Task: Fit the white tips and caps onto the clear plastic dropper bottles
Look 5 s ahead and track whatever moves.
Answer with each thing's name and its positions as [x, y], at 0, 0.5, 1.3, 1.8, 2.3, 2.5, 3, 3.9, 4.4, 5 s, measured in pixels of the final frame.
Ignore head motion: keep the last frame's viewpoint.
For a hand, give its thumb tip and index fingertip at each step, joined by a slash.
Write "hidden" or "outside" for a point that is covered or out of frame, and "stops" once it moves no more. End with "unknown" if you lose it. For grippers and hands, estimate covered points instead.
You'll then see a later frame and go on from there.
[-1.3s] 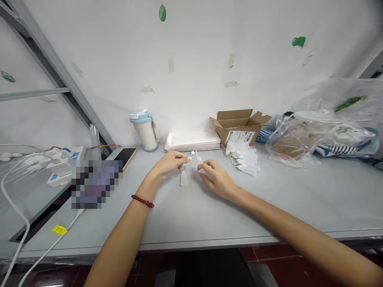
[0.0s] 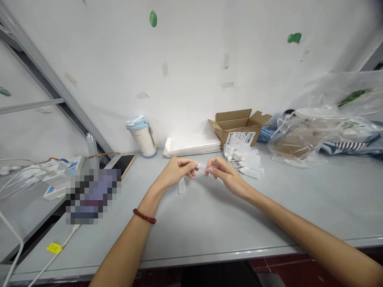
clear plastic dropper bottle: [203, 168] [206, 167] [210, 165] [213, 166] [211, 165] [213, 167] [213, 168] [242, 141] hidden hidden
white dropper tip cap: [199, 166] [200, 165] [202, 164] [206, 166] [205, 165] [206, 167] [208, 169] [235, 139] hidden hidden
left hand: [200, 164]/[200, 171] [203, 163]/[202, 174] [207, 168]/[206, 167] [211, 170]/[209, 167] [207, 163]/[203, 177] [210, 169]/[208, 173] [209, 166]/[204, 181] [193, 160]/[198, 159] [192, 163]/[198, 164] unknown
right hand: [209, 168]/[209, 169] [211, 164]/[212, 166] [213, 160]/[216, 165] [215, 160]/[217, 173] [215, 163]/[211, 168] [214, 161]/[216, 171] [213, 161]/[222, 173] [243, 141]/[239, 138] [238, 150]/[236, 148] [236, 156]/[230, 153]

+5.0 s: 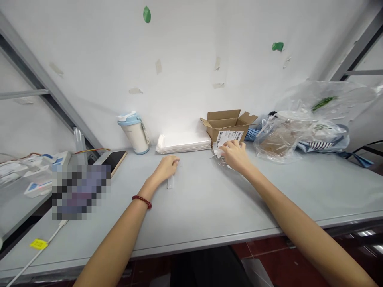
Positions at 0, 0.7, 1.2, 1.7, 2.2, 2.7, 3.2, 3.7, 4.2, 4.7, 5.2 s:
clear plastic dropper bottle: [171, 183] [171, 183] [171, 183] [174, 178] [177, 176] [181, 173] [186, 169] [189, 167] [189, 169] [192, 166] [196, 164]
white dropper tip cap: hidden hidden hidden [170, 168] [174, 167] [178, 167] [182, 166] [184, 163] [186, 164] [188, 162] [190, 160]
right hand: [224, 153]/[219, 150] [209, 163]/[205, 162] [181, 197]/[173, 185] [178, 198]/[171, 187] [180, 192]/[177, 184] [189, 182]/[179, 180] [190, 176]/[184, 177] [191, 176]/[186, 177] [191, 179]/[185, 176] [197, 175]/[187, 173] [202, 174]/[187, 168]

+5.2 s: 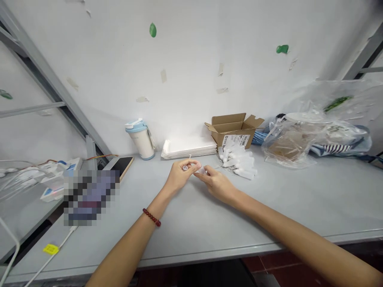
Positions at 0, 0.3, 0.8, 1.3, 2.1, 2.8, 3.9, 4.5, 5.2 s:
clear plastic dropper bottle: [201, 170] [201, 168] [203, 168] [211, 160] [203, 169] [204, 171] stops
white dropper tip cap: [195, 165] [196, 164] [199, 164] [208, 156] [197, 169] [198, 169] stops
left hand: [201, 163]/[199, 166] [199, 163]/[198, 163] [201, 166]/[204, 165] [188, 161]/[191, 159] [201, 170]/[199, 155] [201, 170]/[201, 176] [204, 169]/[201, 179] [204, 171]/[202, 178] [203, 170]/[199, 181]
right hand: [208, 179]/[192, 174] [204, 177]/[192, 171] [203, 164]/[201, 176] [208, 157]/[205, 162] [203, 171]/[200, 169] [203, 171]/[200, 171] [206, 165]/[213, 177] [206, 164]/[211, 176] [206, 165]/[210, 174]

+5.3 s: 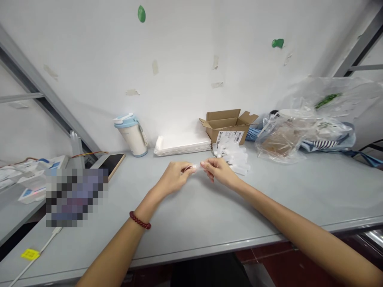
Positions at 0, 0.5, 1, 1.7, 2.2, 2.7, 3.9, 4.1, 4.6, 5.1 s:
clear plastic dropper bottle: [200, 167] [199, 165] [202, 166] [206, 159] [205, 158] [204, 162] [204, 160] [204, 163] stops
white dropper tip cap: [194, 167] [194, 166] [197, 166] [200, 158] [200, 158] [199, 161] [199, 160] [199, 162] stops
left hand: [196, 168]/[191, 179] [197, 165]/[194, 172] [200, 167]/[200, 168] [190, 156]/[193, 162] [194, 164]/[193, 167] [192, 160]/[192, 164] [192, 161]/[191, 164] [193, 162]/[192, 166] stops
right hand: [200, 163]/[207, 173] [199, 166]/[199, 167] [203, 158]/[207, 171] [205, 160]/[202, 159] [204, 160]/[202, 160] [204, 162]/[201, 162] [203, 163]/[201, 162] stops

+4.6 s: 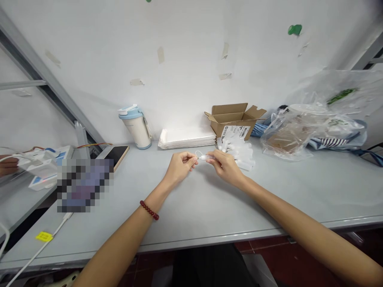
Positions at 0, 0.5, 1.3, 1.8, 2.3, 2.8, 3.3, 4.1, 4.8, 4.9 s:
clear plastic dropper bottle: [208, 158] [208, 158] [206, 159] [185, 155] [181, 157] hidden hidden hidden hidden hidden
white dropper tip cap: [203, 157] [202, 157] [200, 158] [178, 153] [175, 156] hidden hidden hidden hidden hidden
dropper bottle with white tip: hidden hidden hidden hidden hidden [215, 155] [211, 159] stops
left hand: [199, 158]/[198, 162] [199, 157]/[197, 162] [201, 157]/[195, 164] [180, 151]/[176, 156] [171, 156]/[171, 161] [190, 157]/[190, 153] [196, 159]/[197, 160] [201, 157]/[199, 162] stops
right hand: [208, 159]/[205, 159] [207, 159]/[204, 158] [205, 161]/[202, 159] [219, 155]/[216, 151] [230, 157]/[223, 153] [215, 154]/[210, 153] [211, 153]/[207, 158] [206, 159]/[208, 167] stops

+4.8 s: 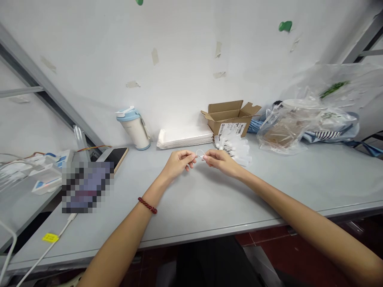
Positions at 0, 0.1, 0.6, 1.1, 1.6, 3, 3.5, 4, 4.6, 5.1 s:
dropper bottle with white tip: [205, 158] [206, 158] [204, 162] [203, 164] [203, 163] [181, 153] [180, 152] [173, 152] stops
dropper bottle with white tip: hidden hidden hidden hidden hidden hidden [210, 149] [204, 155] [202, 157] [201, 157]
left hand: [198, 155]/[197, 160] [198, 155]/[197, 161] [199, 161]/[198, 166] [201, 165]/[198, 170] [198, 162]/[196, 166] [178, 156]/[179, 149] [176, 155]/[180, 147] [195, 158]/[197, 162] stops
right hand: [203, 156]/[205, 163] [203, 157]/[206, 164] [202, 161]/[205, 168] [200, 164]/[203, 170] [199, 163]/[201, 167] [225, 148]/[217, 147] [212, 150]/[206, 149] [207, 156]/[201, 154] stops

